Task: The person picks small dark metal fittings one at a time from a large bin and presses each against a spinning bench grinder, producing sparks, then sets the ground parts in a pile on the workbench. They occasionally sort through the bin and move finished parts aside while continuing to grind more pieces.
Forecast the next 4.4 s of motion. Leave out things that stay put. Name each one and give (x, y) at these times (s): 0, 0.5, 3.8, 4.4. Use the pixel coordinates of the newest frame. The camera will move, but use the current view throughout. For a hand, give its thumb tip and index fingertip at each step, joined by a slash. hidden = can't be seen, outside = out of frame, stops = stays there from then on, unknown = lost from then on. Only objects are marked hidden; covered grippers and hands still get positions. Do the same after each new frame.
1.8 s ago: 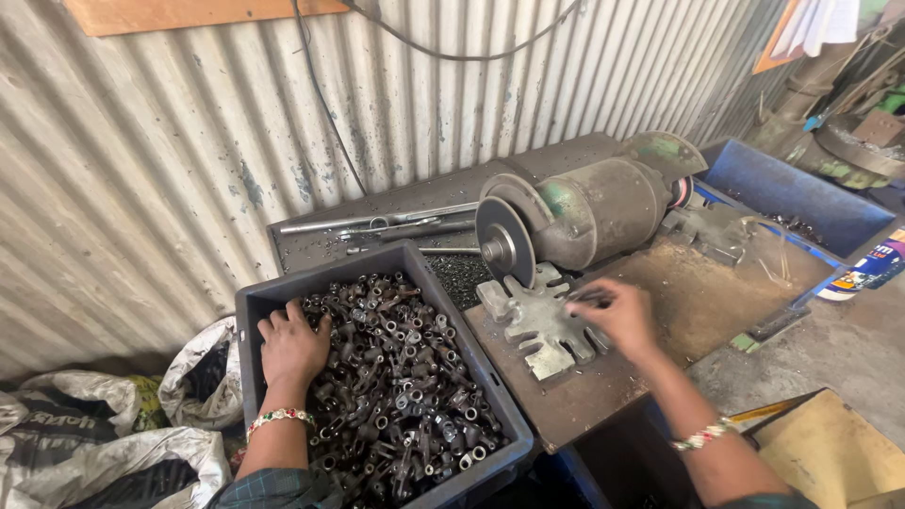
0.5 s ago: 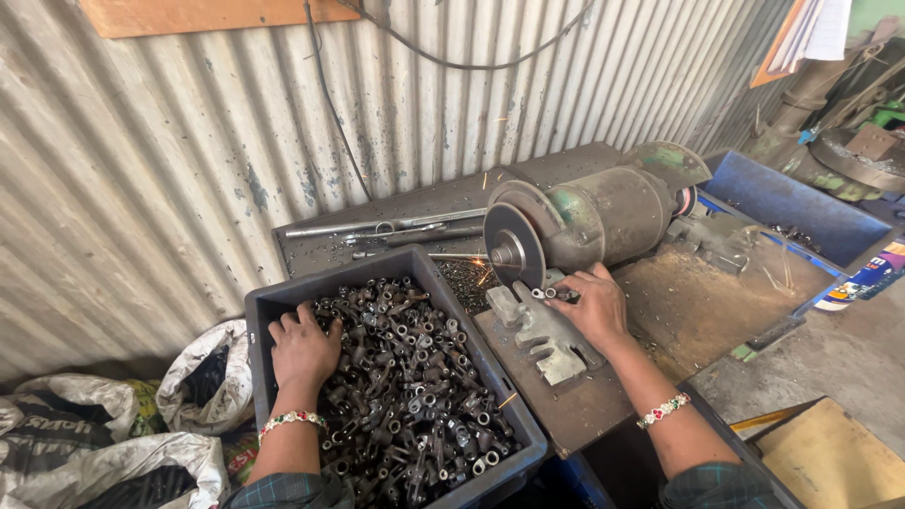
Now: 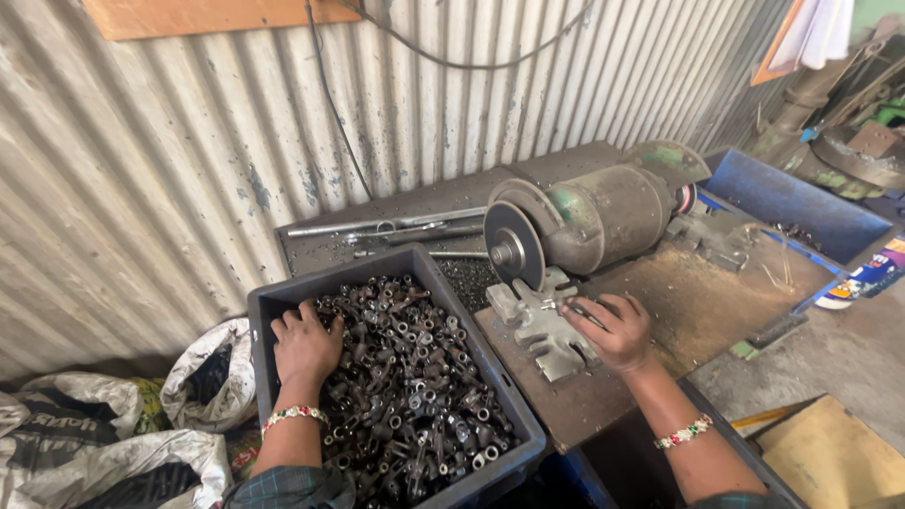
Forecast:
small dark metal fitting: (571, 305) (610, 376) hidden hidden
right hand: (570, 314)/(567, 312) (643, 404)/(644, 387) (279, 439)/(267, 386) (310, 455)/(315, 370)

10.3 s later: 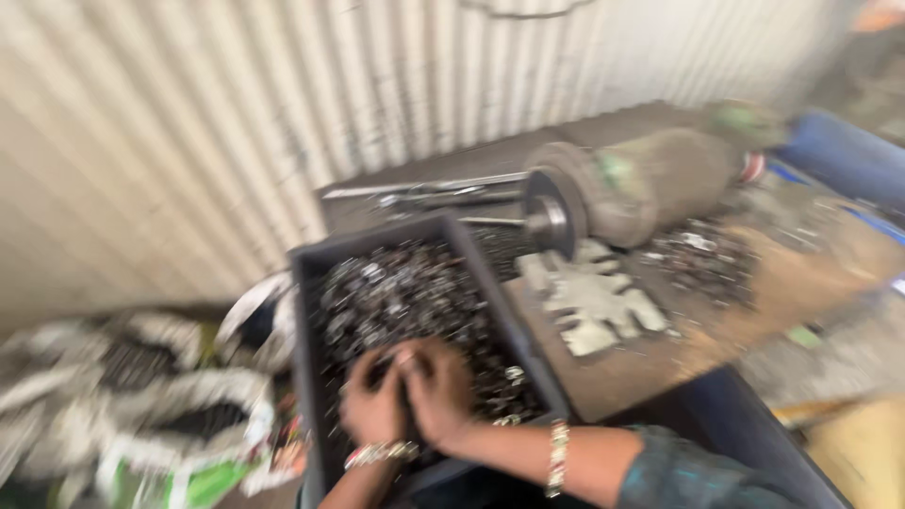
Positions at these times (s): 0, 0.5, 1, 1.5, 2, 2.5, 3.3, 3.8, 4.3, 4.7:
handful of dark metal fittings: (396, 379) (364, 341) (667, 244) (651, 252) (665, 262) hidden hidden hidden hidden hidden
left hand: (396, 359)/(382, 348) (357, 331)/(335, 316) (636, 254)/(619, 227) (620, 254)/(619, 223) (612, 291)/(610, 256) (354, 312)/(337, 289) unknown
right hand: (404, 352)/(399, 357) (381, 327)/(360, 326) (667, 264)/(626, 238) (635, 248)/(632, 230) (647, 307)/(721, 255) (569, 287)/(601, 238) (358, 317)/(380, 264) unknown

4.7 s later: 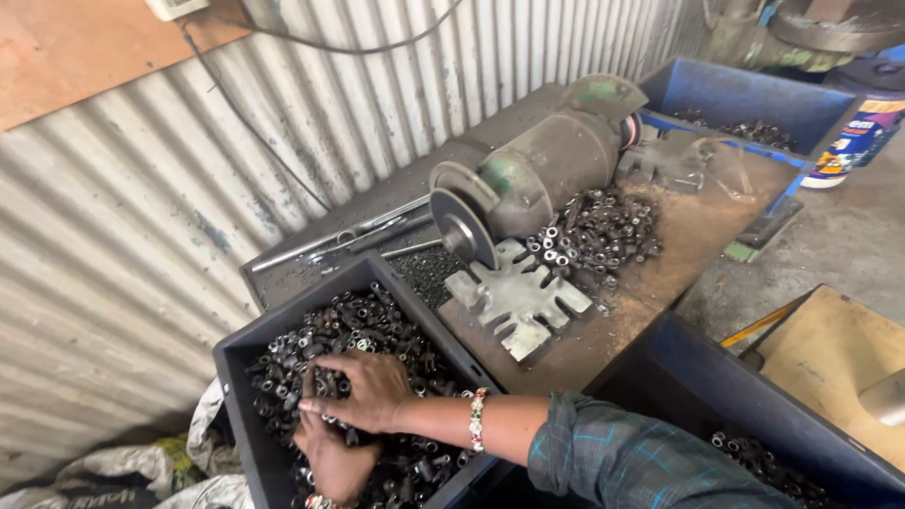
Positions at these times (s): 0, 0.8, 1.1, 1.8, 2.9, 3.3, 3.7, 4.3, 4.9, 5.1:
handful of dark metal fittings: (332, 396) (329, 397) (309, 392) (305, 399) (607, 200) (602, 215) hidden hidden hidden hidden
small dark metal fitting: hidden hidden hidden hidden hidden hidden hidden hidden (615, 204) (567, 262)
left hand: (375, 439)/(307, 381) (306, 373)/(324, 352) (287, 370)/(290, 348) (323, 438)/(293, 367) (605, 232)/(589, 178) (503, 278)/(496, 245) (294, 328)/(274, 312) (298, 342)/(274, 329) (296, 342)/(280, 330) (298, 343)/(282, 329)
right hand: (306, 410)/(314, 365) (289, 418)/(315, 375) (260, 393)/(291, 358) (276, 387)/(293, 377) (625, 146)/(606, 159) (641, 245)/(653, 229) (645, 244)/(651, 221) (617, 136)/(628, 124) (607, 198)/(608, 190) (559, 255)/(553, 255)

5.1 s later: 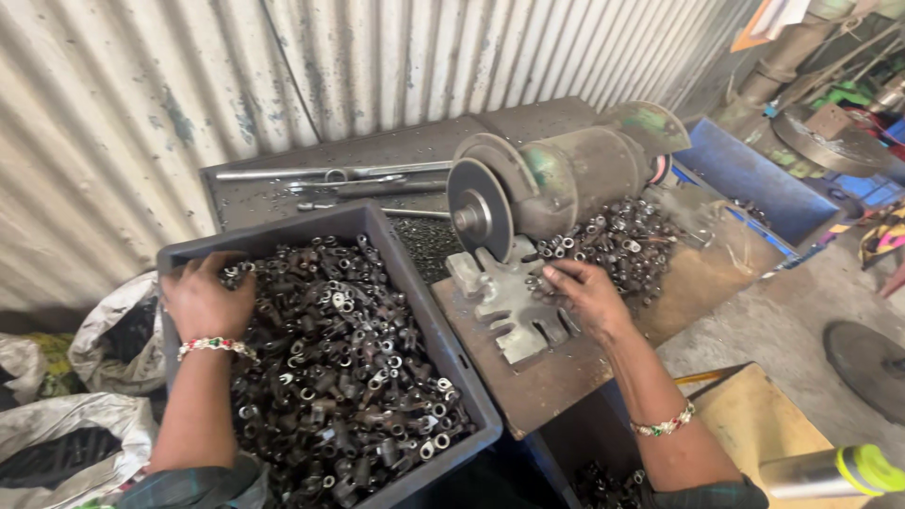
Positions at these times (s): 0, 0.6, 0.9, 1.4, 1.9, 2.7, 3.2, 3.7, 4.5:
small dark metal fitting: (552, 280) (542, 281) (547, 274) (532, 262) (536, 258) (605, 332) hidden hidden hidden
small dark metal fitting: hidden hidden hidden hidden hidden hidden (594, 296) (605, 300) (556, 295)
left hand: (249, 276)/(236, 256) (267, 271)/(256, 255) (264, 273)/(255, 255) (261, 277)/(248, 257) (262, 275)/(250, 256) (256, 279)/(241, 260) (251, 285)/(237, 263) (259, 280)/(243, 259) (266, 281)/(248, 256)
right hand: (548, 271)/(539, 269) (533, 289)/(544, 273) (528, 279)/(548, 266) (517, 267)/(534, 255) (515, 267)/(534, 255) (611, 347)/(613, 327) (581, 294)/(593, 286) (590, 303)/(597, 292) (542, 301)/(549, 279)

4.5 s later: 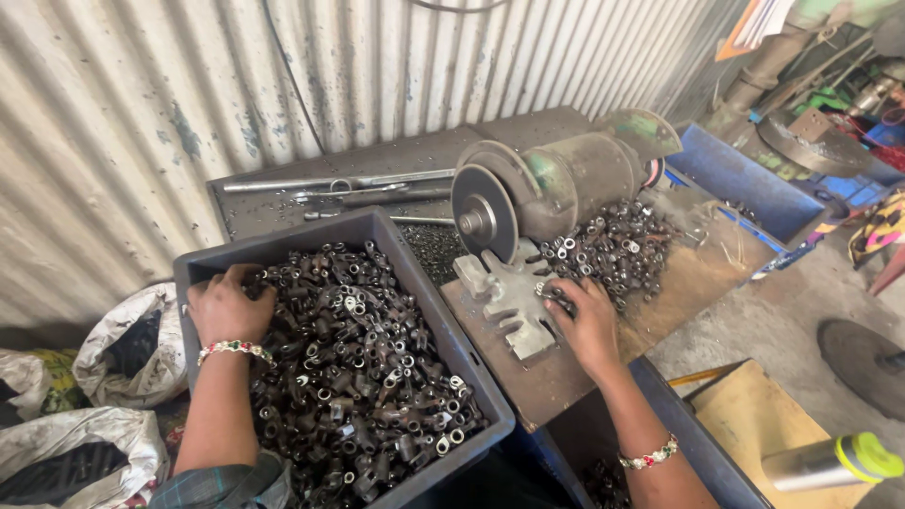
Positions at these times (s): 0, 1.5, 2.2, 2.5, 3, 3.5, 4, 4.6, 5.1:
small dark metal fitting: hidden hidden (619, 303) (615, 299) (544, 292) (540, 271) (528, 263) (560, 300) hidden
right hand: (544, 304)/(549, 282) (547, 298)/(547, 303) (599, 304)/(622, 289) (594, 302)/(613, 286) (536, 308)/(544, 273) (520, 280)/(535, 270) (517, 271)/(531, 254) (554, 303)/(554, 310) (649, 358)/(648, 335)

